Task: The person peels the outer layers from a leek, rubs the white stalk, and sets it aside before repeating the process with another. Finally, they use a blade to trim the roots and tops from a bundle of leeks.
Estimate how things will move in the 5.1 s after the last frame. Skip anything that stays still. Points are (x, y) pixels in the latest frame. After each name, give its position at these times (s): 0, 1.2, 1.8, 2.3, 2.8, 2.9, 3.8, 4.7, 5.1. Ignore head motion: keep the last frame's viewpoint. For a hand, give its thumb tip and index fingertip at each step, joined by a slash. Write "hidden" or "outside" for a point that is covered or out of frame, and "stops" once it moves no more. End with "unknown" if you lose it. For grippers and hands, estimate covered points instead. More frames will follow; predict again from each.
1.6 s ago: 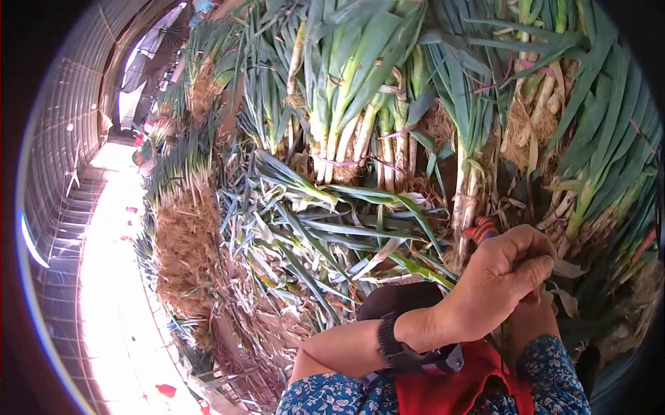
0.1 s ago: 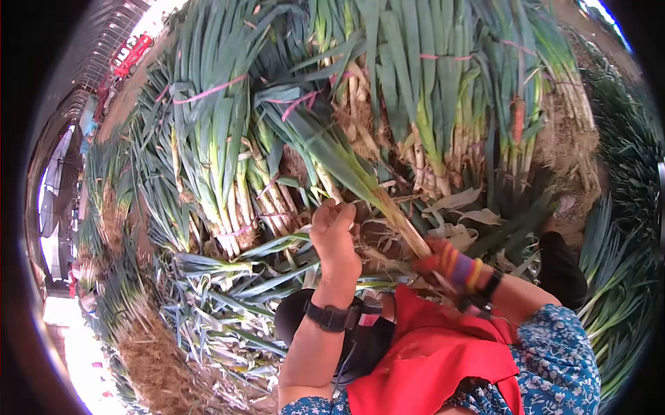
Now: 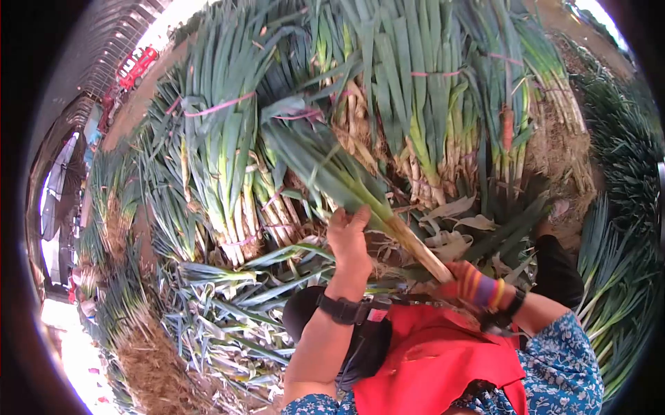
leek with a soft, bent stalk: (374, 205) (383, 201) (307, 232) (185, 300) (239, 279) (239, 279) hidden hidden hidden
long leek with a white stalk: (322, 189) (322, 189) (322, 189) (322, 189) (328, 189) (329, 191) (387, 181) (448, 171) (426, 252)
small thin leek: hidden hidden hidden (362, 228) (362, 228) (368, 228) (464, 252) (522, 263) hidden
left hand: (366, 208)/(354, 201) (372, 216)/(408, 218) (260, 238)/(298, 245) (175, 288)/(180, 288) (341, 210)/(330, 210) (347, 215)/(333, 212) (385, 170)/(382, 156) (485, 296)/(479, 273) (457, 254)/(451, 238)
right hand: (433, 292)/(434, 281) (451, 297)/(461, 275) (406, 260)/(401, 243) (357, 280)/(354, 262) (407, 257)/(409, 245) (409, 256)/(412, 243) (458, 281)/(467, 262) (520, 272)/(538, 257) (468, 297)/(479, 250)

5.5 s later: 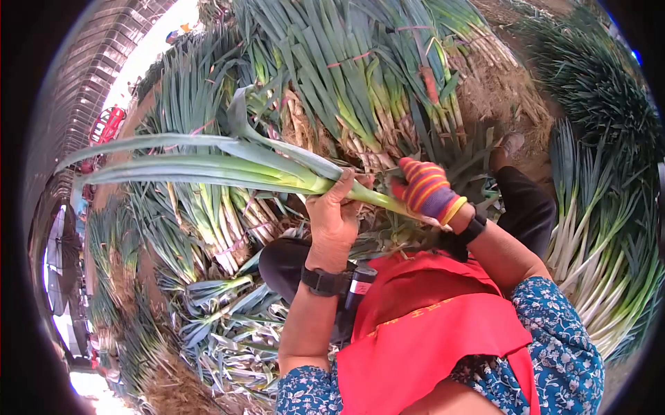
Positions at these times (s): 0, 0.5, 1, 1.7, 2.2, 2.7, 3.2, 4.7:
long leek with a white stalk: (322, 185) (260, 193) (291, 202) (307, 222) (275, 222) (249, 214) (257, 213) (569, 189)
left hand: (340, 172)/(343, 173) (226, 179)/(252, 175) (250, 195)/(294, 193) (227, 212)/(274, 211) (189, 221)/(234, 211) (185, 212)/(204, 205) (245, 191)/(249, 209) (284, 187)/(288, 189)
right hand: (396, 183)/(406, 174) (451, 186)/(455, 164) (375, 231)/(376, 234) (380, 243)/(374, 234) (445, 219)/(451, 216) (425, 203)/(423, 198) (401, 207)/(402, 197) (575, 198)/(580, 186)

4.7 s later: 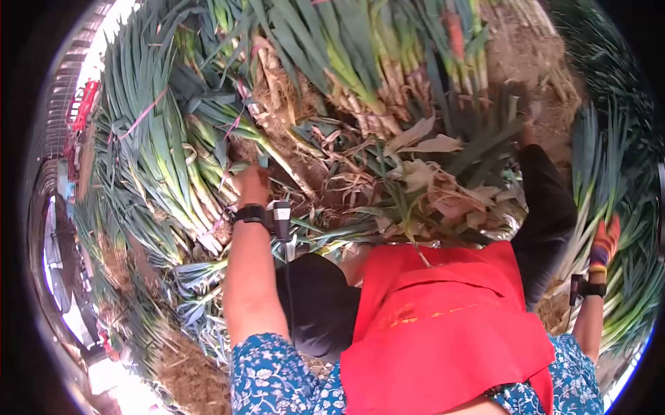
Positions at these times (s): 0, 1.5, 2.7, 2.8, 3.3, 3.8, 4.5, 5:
thick leek with broad leaves: (262, 141) (350, 197) (305, 193) (308, 186) (273, 184) (316, 218) (291, 243) (232, 244)
left hand: (259, 165)/(264, 167) (348, 264)/(352, 234) (279, 260)/(262, 233) (279, 241)/(269, 229) (455, 308)/(456, 300) (298, 264)/(296, 250) (241, 312)/(247, 301) (164, 267)/(182, 250)
right hand: (606, 224)/(613, 213) (413, 284)/(399, 233) (433, 275)/(431, 257) (437, 263)/(437, 244) (440, 227)/(440, 206) (400, 273)/(394, 237) (490, 210)/(495, 206) (480, 313)/(436, 258)

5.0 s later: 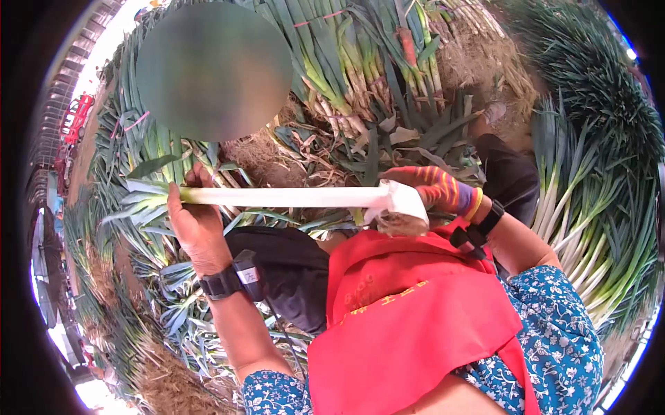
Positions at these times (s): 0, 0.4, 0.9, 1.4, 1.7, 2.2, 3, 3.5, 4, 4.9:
thick leek with broad leaves: (223, 197) (239, 181) (191, 219) (392, 72) (596, 154) hidden hidden hidden hidden hidden
bunch of peeled leek leaves and skins: (416, 154) (416, 154) (416, 154) (416, 154) (416, 154) (413, 159) (402, 166) (137, 217) (163, 231) (163, 231)
handful of leek leaf scraps: hidden hidden hidden hidden hidden hidden hidden (386, 165) (369, 175) (382, 177)
left hand: (170, 184)/(188, 175) (194, 175)/(209, 172) (182, 191)/(193, 217) (438, 130)/(431, 122) (367, 150)/(366, 150) (362, 209)/(363, 213) (379, 183)/(387, 184) (125, 294)/(124, 290) (229, 176)/(222, 170) (391, 170)/(385, 173)
right hand: (424, 197)/(385, 176) (375, 173)/(363, 172) (455, 168)/(459, 160) (469, 161)/(475, 142) (579, 215)/(588, 212) (456, 138)/(471, 128) (439, 174)/(440, 169) (123, 191)/(130, 172) (405, 170)/(410, 151) (389, 209)/(386, 206)

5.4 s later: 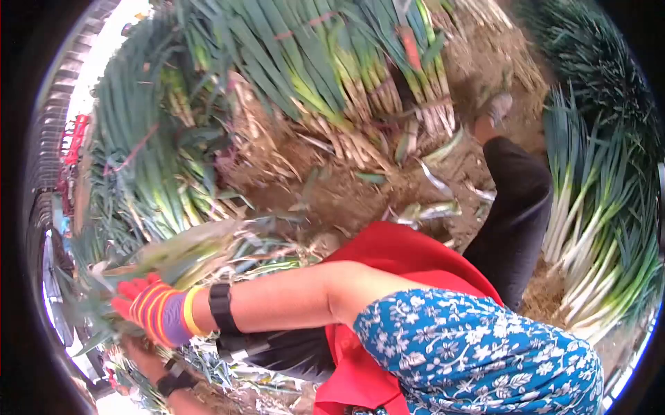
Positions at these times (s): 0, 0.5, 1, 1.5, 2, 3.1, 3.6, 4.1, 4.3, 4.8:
long knife with an orange handle: (404, 27) (404, 27) (404, 27) (408, 20) (380, 73) (375, 73) (363, 59) (407, 153) (405, 169) (412, 178)
left hand: (144, 334)/(134, 325) (197, 249)/(199, 240) (373, 123)/(378, 124) (430, 128)/(433, 129) (449, 146)/(449, 146) (438, 164)/(437, 164) (437, 167)/(436, 165) (453, 199)/(447, 196) (456, 220)/(450, 213) (450, 214)/(443, 206)
right hand: (152, 328)/(120, 296) (395, 242)/(396, 234) (416, 93)/(422, 81) (424, 61)/(417, 63) (415, 167)/(418, 143) (402, 127)/(411, 114) (382, 101)/(388, 77) (455, 230)/(452, 210) (455, 244)/(455, 217) (461, 236)/(458, 221)

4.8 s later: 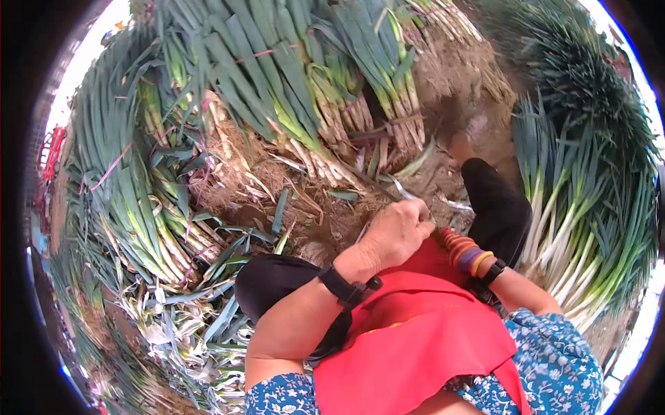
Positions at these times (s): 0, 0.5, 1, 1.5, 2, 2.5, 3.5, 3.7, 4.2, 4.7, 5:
long knife with an orange handle: (387, 193) (445, 171) (440, 184) (408, 161) (395, 139) (401, 168) (367, 40) (384, 94) (377, 56) (382, 92) (391, 95)
left hand: (428, 226)/(421, 219) (434, 238)/(427, 230) (432, 234)/(426, 224) (425, 249)/(418, 236) (430, 253)/(428, 236) (427, 257)/(425, 240) (429, 244)/(427, 226) (429, 246)/(427, 230) (425, 244)/(423, 227) (425, 236)/(424, 221) (429, 245)/(427, 230)
right hand: (438, 246)/(434, 232) (461, 229)/(465, 210) (456, 228)/(460, 220) (428, 216)/(429, 200) (409, 199)/(412, 182) (416, 207)/(416, 199) (374, 90)/(380, 84) (396, 143)/(395, 140) (380, 100)/(384, 88) (393, 139)/(396, 124) (397, 152)/(404, 140)

